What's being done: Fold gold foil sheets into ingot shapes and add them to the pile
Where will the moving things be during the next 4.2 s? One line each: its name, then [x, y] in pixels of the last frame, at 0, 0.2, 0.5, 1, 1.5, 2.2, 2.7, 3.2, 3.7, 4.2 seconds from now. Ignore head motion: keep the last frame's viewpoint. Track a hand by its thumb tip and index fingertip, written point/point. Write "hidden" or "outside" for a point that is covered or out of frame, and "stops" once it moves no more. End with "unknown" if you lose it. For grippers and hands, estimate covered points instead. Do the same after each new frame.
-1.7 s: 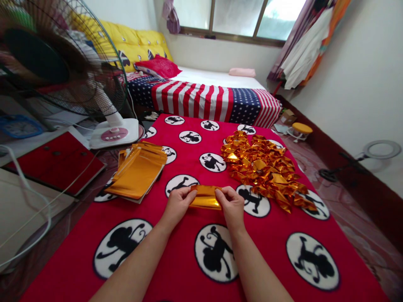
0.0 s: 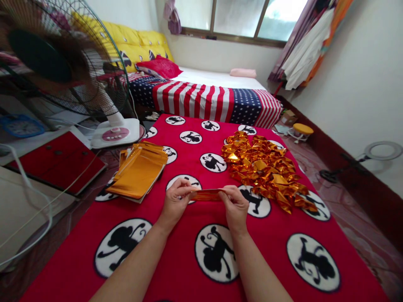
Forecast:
gold foil sheet with white backing: [205, 195] [205, 191] [204, 188] [203, 188] [205, 194] [204, 191] [206, 191] [207, 184] [204, 187] [200, 183]
left hand: [197, 192]/[199, 190] [195, 192]/[199, 189] [190, 189]/[195, 188] [188, 190]/[195, 189] [197, 194]/[196, 195] [193, 190]/[193, 186] [194, 193]/[197, 196] [195, 194]/[200, 195] [198, 192]/[193, 182] [196, 190]/[193, 184]
right hand: [221, 192]/[220, 192] [220, 193]/[218, 192] [218, 195]/[215, 193] [218, 195]/[216, 193] [219, 191]/[218, 189] [216, 194]/[218, 193] [216, 193]/[224, 180] [208, 196]/[205, 200] [209, 199]/[208, 204] [214, 193]/[211, 200]

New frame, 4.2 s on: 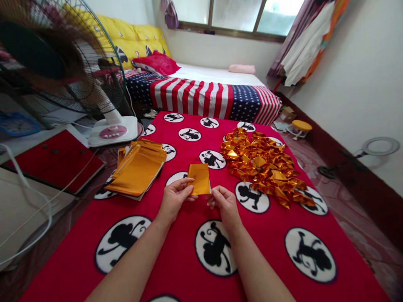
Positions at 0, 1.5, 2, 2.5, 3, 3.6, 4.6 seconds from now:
gold foil sheet with white backing: [200, 180] [200, 194] stops
left hand: [195, 187]/[192, 181] [195, 187]/[195, 184] [196, 188]/[196, 185] [196, 189]/[196, 186] [196, 188]/[196, 187] [191, 192]/[189, 183] [193, 191]/[197, 189]

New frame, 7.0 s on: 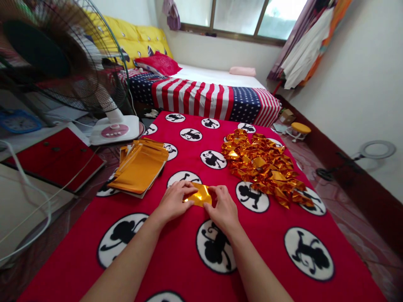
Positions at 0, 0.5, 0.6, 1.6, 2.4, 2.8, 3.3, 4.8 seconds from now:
right hand: [206, 203]/[209, 190] [208, 204]/[208, 190] [205, 202]/[209, 190] [211, 204]/[207, 190] [211, 192]/[211, 187] stops

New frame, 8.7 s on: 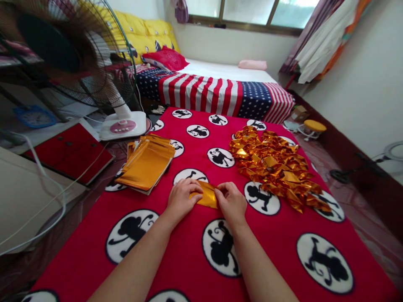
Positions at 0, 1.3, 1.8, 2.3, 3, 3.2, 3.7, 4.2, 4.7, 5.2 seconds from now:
left hand: [200, 195]/[203, 193] [201, 195]/[204, 190] [202, 194]/[209, 188] [203, 195]/[210, 188] [202, 192]/[207, 188] [198, 190]/[201, 181] [200, 190]/[198, 173] [197, 186]/[197, 182] [192, 183]/[194, 178] [193, 185]/[194, 178]
right hand: [218, 189]/[218, 191] [216, 190]/[217, 187] [222, 192]/[222, 183] [219, 190]/[221, 184] [219, 190]/[220, 185] [219, 190]/[220, 184] [221, 188]/[221, 188] stops

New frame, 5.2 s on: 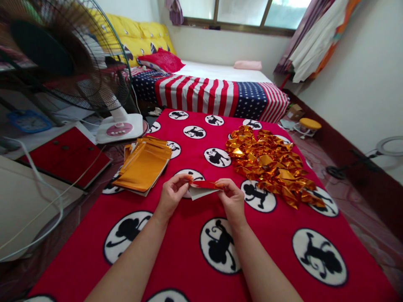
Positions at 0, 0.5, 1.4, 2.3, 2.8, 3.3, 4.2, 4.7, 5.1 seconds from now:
gold foil sheet with white backing: [203, 189] [200, 183] [199, 182] [201, 183] [201, 181] stops
left hand: [190, 185]/[190, 178] [192, 182]/[190, 179] [185, 179]/[183, 171] [191, 189]/[197, 188] [199, 202]/[202, 192] [196, 188]/[199, 187] [191, 187]/[189, 193] stops
right hand: [219, 188]/[218, 187] [216, 189]/[215, 182] [217, 196]/[208, 193] [216, 195]/[209, 194] [212, 195]/[206, 193] [212, 188]/[208, 192] [210, 188]/[214, 192] stops

